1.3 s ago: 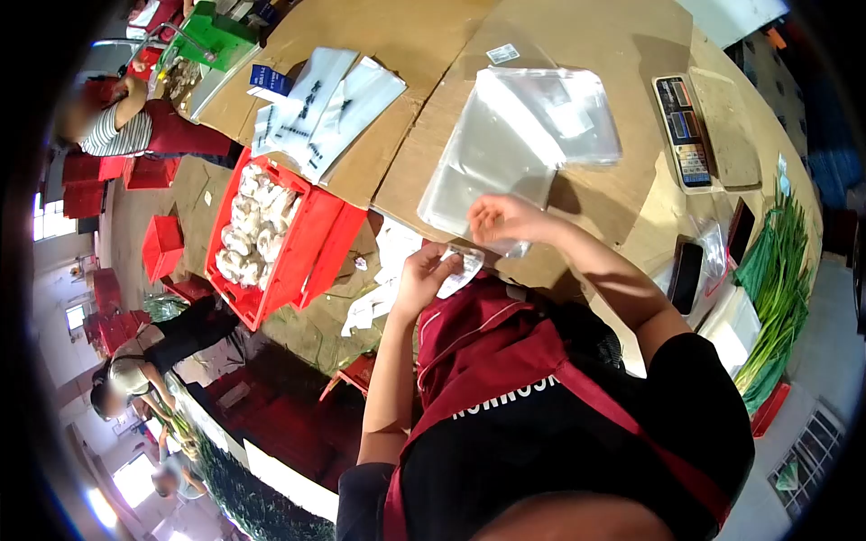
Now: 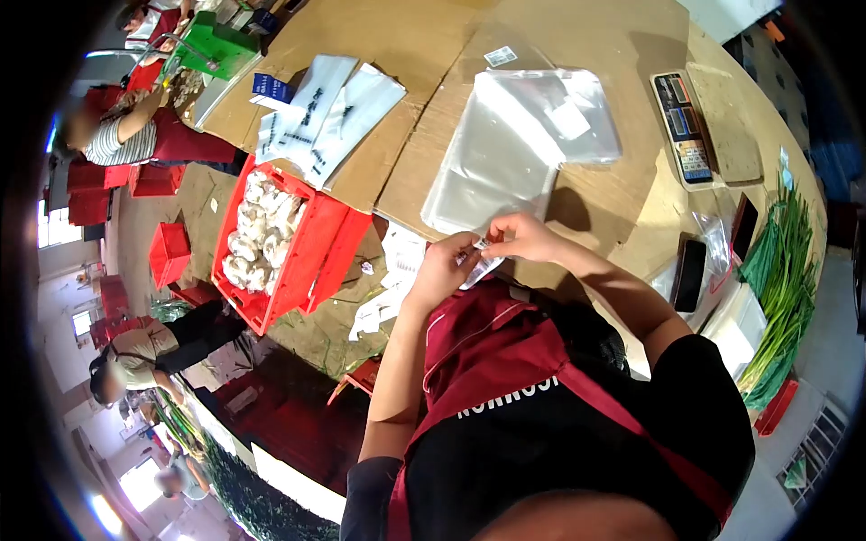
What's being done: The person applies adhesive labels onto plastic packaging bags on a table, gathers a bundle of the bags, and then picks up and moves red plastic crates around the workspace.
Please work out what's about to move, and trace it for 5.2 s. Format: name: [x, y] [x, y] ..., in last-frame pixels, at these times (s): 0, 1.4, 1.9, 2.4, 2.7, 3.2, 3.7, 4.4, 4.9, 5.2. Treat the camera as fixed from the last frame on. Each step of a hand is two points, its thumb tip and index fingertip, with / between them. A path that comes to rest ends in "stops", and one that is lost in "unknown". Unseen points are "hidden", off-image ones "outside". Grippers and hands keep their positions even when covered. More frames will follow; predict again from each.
white label backing strip: [480, 266] [479, 270] [465, 256] [464, 257] [468, 256] [463, 254] [459, 255] [457, 248] [466, 257] [449, 253]
clear plastic bag: hidden hidden hidden hidden [484, 173] [484, 173] [487, 175] [555, 115] stops
white adhesive label: hidden hidden [464, 228] [466, 230] [467, 231] [494, 179] [495, 182] [536, 146] [570, 117] [570, 117]
white adhesive label: hidden hidden hidden hidden hidden hidden hidden hidden [457, 229] [499, 180]
left hand: [479, 256]/[478, 245] [487, 248]/[485, 239] [457, 241]/[458, 231] [456, 242]/[455, 239] [459, 237]/[460, 231] [458, 245]/[452, 242] [448, 244]/[452, 242] [454, 234]/[456, 236] [461, 241]/[452, 248] [444, 243]/[444, 243]
right hand: [489, 253]/[493, 248] [491, 251]/[499, 245] [471, 241]/[472, 231] [477, 222]/[479, 215] [473, 239]/[475, 233] [501, 187]/[509, 175] [514, 213]/[520, 209] [542, 183]/[549, 171] [469, 229]/[475, 228] [509, 178]/[518, 166]

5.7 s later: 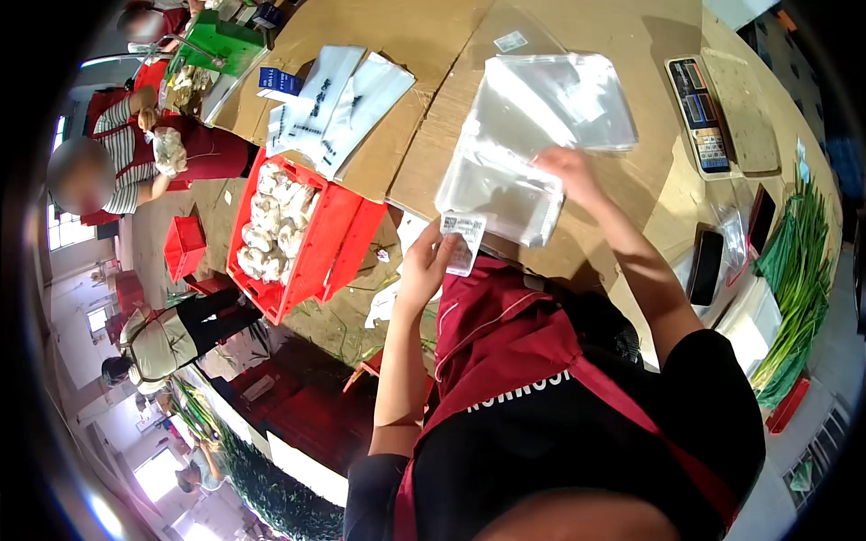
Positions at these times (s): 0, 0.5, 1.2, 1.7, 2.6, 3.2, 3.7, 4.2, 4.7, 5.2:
white label backing strip: [461, 241] [493, 251] [469, 256] [497, 256] [478, 245] [496, 257] [477, 257] [494, 246] [473, 260] [453, 260]
clear plastic bag: [505, 162] [569, 99] [569, 99] hidden hidden hidden hidden hidden hidden hidden
clear plastic bag: hidden [510, 156] [508, 162] [574, 97] [574, 97] [574, 97] [574, 97] hidden hidden hidden
clear plastic bag: hidden hidden hidden [511, 155] [511, 155] [511, 155] [507, 160] [578, 94] stops
white adhesive label: [546, 139] [588, 106] hidden hidden hidden hidden hidden hidden hidden hidden
white adhesive label: hidden [487, 225] [529, 152] [562, 96] [562, 96] [562, 96] [562, 96] hidden hidden hidden
white adhesive label: hidden hidden hidden [491, 229] [509, 159] [513, 165] [512, 165] [585, 93] stops
left hand: [456, 240]/[456, 233] [489, 235]/[486, 233] [463, 249]/[463, 247] [495, 240]/[486, 240] [478, 231]/[461, 245] [494, 248]/[493, 245] [474, 246]/[466, 248] [492, 246]/[493, 232] [465, 252]/[462, 249] [447, 249]/[444, 242]
right hand: [543, 157]/[542, 159] [496, 232]/[500, 227] [531, 167]/[534, 169] [502, 242]/[508, 239] [505, 184]/[509, 186] [516, 223]/[518, 211] [522, 195]/[521, 186] [582, 155]/[584, 146] [486, 234]/[485, 224] [522, 171]/[525, 142]

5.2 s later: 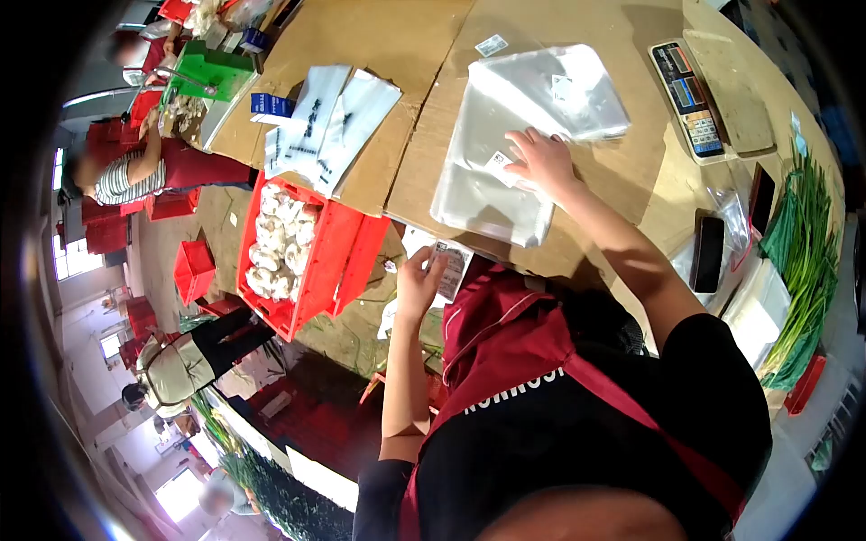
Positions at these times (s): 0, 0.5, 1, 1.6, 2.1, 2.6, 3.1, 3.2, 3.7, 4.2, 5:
white label backing strip: [451, 268] [458, 264] [475, 263] [478, 262] [489, 261] [481, 269] [473, 272] [481, 264] [462, 274] [477, 272] [475, 270]
clear plastic bag: [497, 162] [539, 103] [557, 94] [557, 94] [557, 94] [557, 94] hidden hidden hidden hidden hidden
clear plastic bag: hidden hidden [497, 161] [497, 161] [497, 161] [498, 166] [560, 95] [560, 95] [560, 95] [560, 95] hidden
clear plastic bag: hidden hidden hidden hidden hidden hidden [499, 164] [499, 164] [499, 164] [499, 164] [529, 108]
white adhesive label: [502, 168] [532, 134] [570, 92] hidden hidden hidden hidden hidden hidden hidden hidden
white adhesive label: hidden hidden [468, 242] [508, 167] [504, 168] [509, 172] [568, 95] [568, 95] hidden hidden hidden
white adhesive label: hidden hidden hidden hidden hidden hidden hidden hidden [492, 207] [510, 162] [543, 120]
left hand: [444, 257]/[441, 251] [451, 254]/[451, 253] [477, 243]/[468, 249] [472, 252]/[476, 248] [486, 248]/[481, 247] [481, 255]/[480, 257] [472, 261]/[470, 260] [480, 262]/[479, 245] [465, 258]/[455, 269] [471, 267]/[473, 266] [473, 259]/[471, 261]
right hand: [512, 174]/[512, 145] [586, 109]/[582, 112] [482, 249]/[483, 245] [513, 207]/[519, 200] [522, 201]/[523, 198] [535, 193]/[535, 192] [635, 128]/[632, 126] [587, 152]/[585, 148] [492, 201]/[501, 203] [514, 176]/[519, 153] [560, 130]/[558, 128]

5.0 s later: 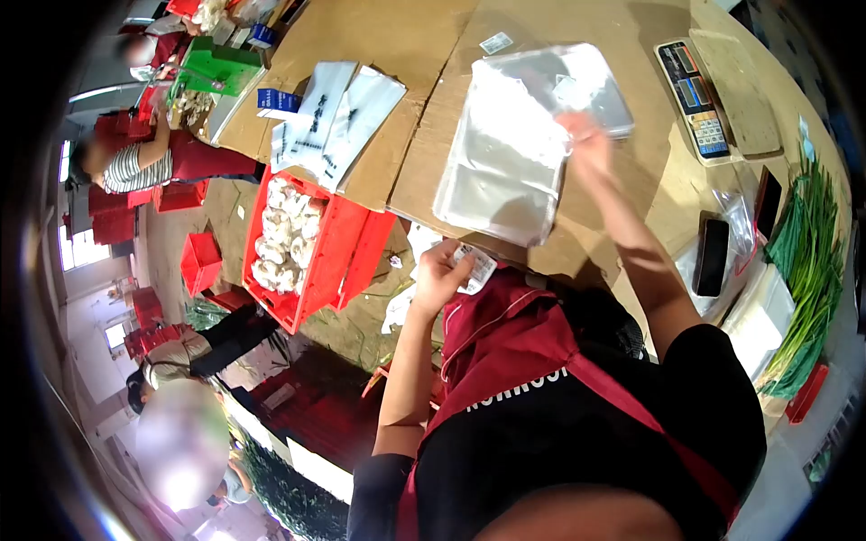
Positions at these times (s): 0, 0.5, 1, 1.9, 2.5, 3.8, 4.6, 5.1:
white label backing strip: [474, 266] [485, 271] [472, 263] [470, 269] [473, 253] [488, 252] [467, 262] [492, 258]
clear plastic bag: [530, 105] [560, 92] [560, 92] [560, 92] hidden hidden hidden hidden
clear plastic bag: hidden [500, 158] [500, 158] [500, 162] [562, 92] hidden hidden hidden
clear plastic bag: hidden hidden hidden hidden hidden [502, 154] [500, 163] [555, 91]
white adhesive label: [545, 118] [566, 92] hidden hidden hidden hidden hidden hidden
white adhesive label: hidden [473, 252] [462, 237] [506, 159] [568, 92] hidden hidden hidden
white adhesive label: hidden hidden hidden hidden hidden hidden [505, 179] [550, 92]
left hand: [471, 255]/[470, 258] [483, 263]/[482, 255] [466, 248]/[460, 250] [466, 263]/[468, 259] [468, 241]/[469, 236] [486, 238]/[486, 235] [465, 254]/[469, 246] [489, 249]/[489, 237]
right hand: [561, 128]/[560, 126] [479, 254]/[488, 248] [477, 232]/[481, 228] [511, 197]/[511, 192] [526, 167]/[524, 155] [510, 208]/[510, 204] [515, 206]/[519, 196] [498, 246]/[503, 244]

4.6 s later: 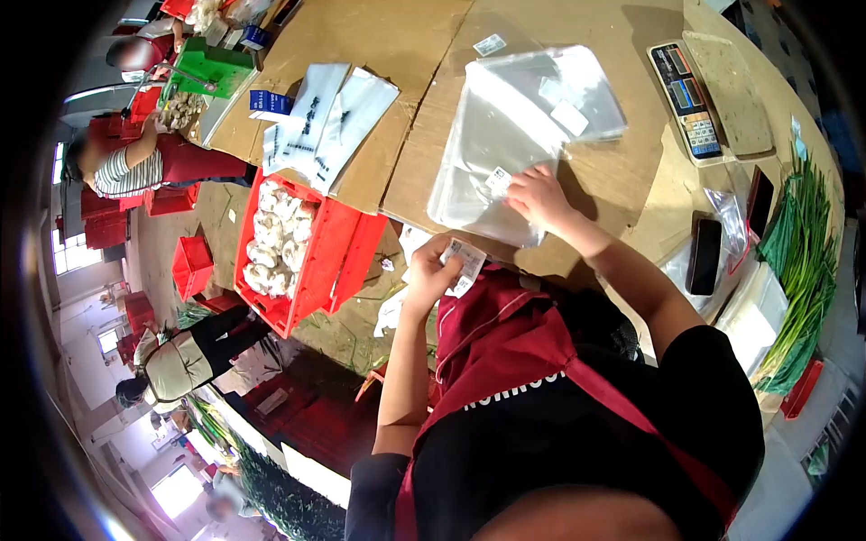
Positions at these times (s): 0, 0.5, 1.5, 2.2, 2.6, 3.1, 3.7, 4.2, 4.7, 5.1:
white label backing strip: [463, 265] [487, 261] [458, 275] [486, 253] [455, 261] [461, 260] [378, 248] [355, 274] [416, 303] [447, 321]
clear plastic bag: [494, 165] [550, 93] [550, 93] hidden hidden hidden hidden hidden hidden hidden
clear plastic bag: hidden [496, 162] [486, 170] [554, 94] [554, 94] [554, 94] hidden hidden hidden hidden
clear plastic bag: hidden hidden hidden [495, 163] [495, 163] [495, 163] [495, 163] [495, 163] [495, 163] [533, 115]
white adhesive label: [499, 181] [545, 95] hidden hidden hidden hidden hidden hidden hidden hidden
white adhesive label: hidden [484, 239] [498, 175] hidden hidden hidden hidden hidden hidden hidden
white adhesive label: hidden hidden hidden hidden [490, 196] [507, 175] [503, 174] [503, 174] [503, 174] hidden
left hand: [461, 257]/[465, 249] [484, 252]/[484, 240] [459, 256]/[455, 267] [478, 248]/[480, 236] [453, 247]/[445, 255] [454, 247]/[454, 237] [358, 241]/[364, 249] [322, 286]/[329, 273] [371, 304]/[375, 304] [429, 300]/[434, 309]
right hand: [509, 208]/[513, 198] [493, 249]/[498, 247] [509, 210]/[514, 205] [511, 209]/[515, 203] [488, 190]/[497, 193] [513, 208]/[518, 202] [513, 221]/[516, 214] [498, 211]/[495, 205] [509, 227]/[502, 209] [583, 134]/[577, 134]

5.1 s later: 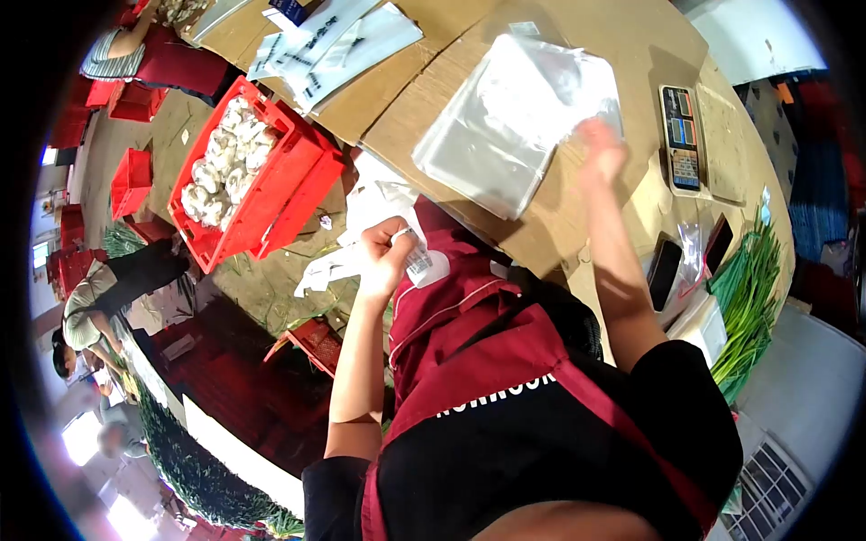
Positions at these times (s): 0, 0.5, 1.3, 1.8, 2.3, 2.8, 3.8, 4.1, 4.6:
white label backing strip: [422, 261] [471, 245] [460, 232] [446, 225] [476, 231] [421, 241] [371, 269] hidden hidden
clear plastic bag: [548, 97] [566, 88] [566, 88] [566, 88] hidden hidden hidden hidden hidden
clear plastic bag: hidden [488, 133] [488, 133] [487, 138] [569, 89] [569, 89] hidden hidden hidden
clear plastic bag: hidden hidden hidden hidden [492, 131] [492, 131] [583, 87] stops
white adhesive label: hidden [468, 215] [507, 147] [506, 148] hidden hidden hidden hidden hidden
white adhesive label: hidden hidden hidden hidden [478, 221] [492, 147] hidden hidden hidden
left hand: [409, 233]/[411, 244] [476, 223]/[470, 221] [450, 218]/[451, 216] [439, 212]/[445, 214] [472, 220]/[470, 211] [429, 215]/[413, 223] [369, 253]/[362, 261] [354, 233]/[324, 209] [492, 187]/[490, 149]
right hand: [593, 127]/[587, 125] [474, 222]/[479, 221] [505, 179]/[511, 170] [511, 172]/[513, 171] [508, 186]/[507, 182] [500, 150]/[509, 143] [636, 121]/[631, 119] [603, 151]/[606, 145] [541, 98]/[554, 86]

